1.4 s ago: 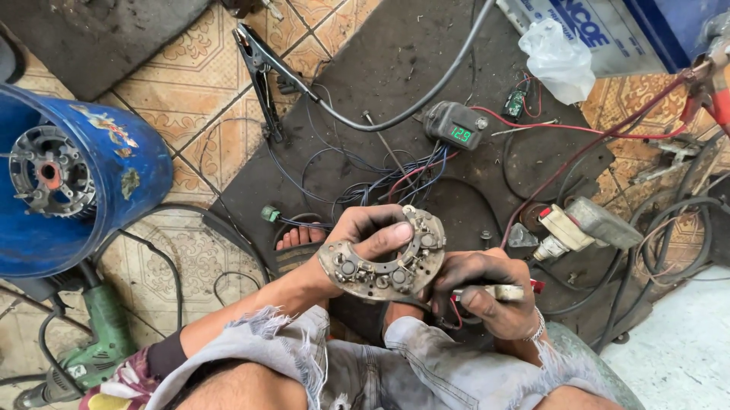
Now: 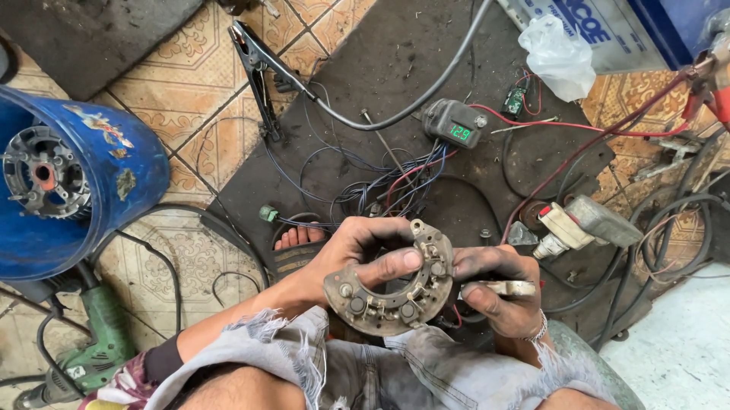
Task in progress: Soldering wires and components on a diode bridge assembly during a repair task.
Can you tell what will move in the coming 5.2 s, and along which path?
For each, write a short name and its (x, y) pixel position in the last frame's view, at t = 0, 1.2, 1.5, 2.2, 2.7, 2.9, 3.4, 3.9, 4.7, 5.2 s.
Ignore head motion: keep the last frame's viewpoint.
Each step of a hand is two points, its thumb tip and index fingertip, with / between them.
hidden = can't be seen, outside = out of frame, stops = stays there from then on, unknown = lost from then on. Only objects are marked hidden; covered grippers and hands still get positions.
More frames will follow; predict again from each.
horseshoe-shaped metal diode bridge: (399, 313) (412, 301) (412, 301) (411, 301) (399, 312) (389, 300) (382, 294) (386, 313) (391, 322) (391, 267)
metal pliers: (502, 289) (496, 274) (500, 279) (500, 279) (507, 295) (507, 300) (508, 305) (507, 306) (506, 306) (500, 277)
left hand: (414, 262)/(424, 257) (436, 272)/(435, 253) (435, 272)/(436, 260) (433, 272)/(434, 260) (420, 272)/(431, 272) (418, 260)/(426, 269) (406, 267)/(439, 266) (418, 284)/(432, 287) (421, 298)/(434, 291) (415, 235)/(425, 259)
right hand: (467, 299)/(459, 275) (446, 278)/(458, 271) (449, 272)/(456, 279) (450, 274)/(459, 276) (461, 308)/(460, 294) (458, 311)/(456, 293) (465, 312)/(457, 299) (462, 319)/(466, 309) (462, 322)/(469, 311) (452, 277)/(462, 266)

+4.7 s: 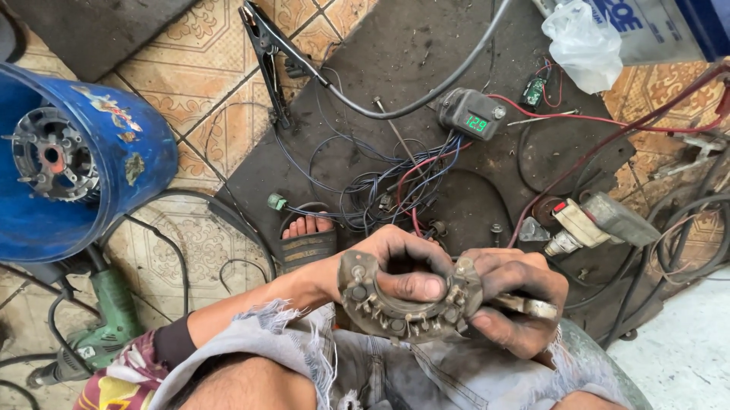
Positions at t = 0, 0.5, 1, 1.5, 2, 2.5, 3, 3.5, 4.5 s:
horseshoe-shaped metal diode bridge: (404, 318) (403, 261) (406, 243) (413, 264) (417, 283) (414, 289) (410, 284) (410, 289) (404, 276)
metal pliers: (525, 305) (518, 275) (509, 268) (507, 262) (509, 267) (515, 271) (516, 270) (518, 272) (520, 223)
left hand: (436, 294)/(448, 287) (429, 229)/(439, 254) (427, 226)/(449, 240) (438, 226)/(450, 237) (440, 242)/(453, 237) (443, 254)/(459, 243) (438, 241)/(457, 245) (438, 247)/(458, 245) (429, 233)/(441, 229)
right hand: (478, 320)/(485, 309) (468, 273)/(478, 262) (462, 251)/(464, 238) (466, 252)/(461, 229) (468, 256)/(460, 226) (471, 266)/(468, 232) (470, 268)/(467, 237) (469, 270)/(468, 238) (523, 194)/(511, 179)

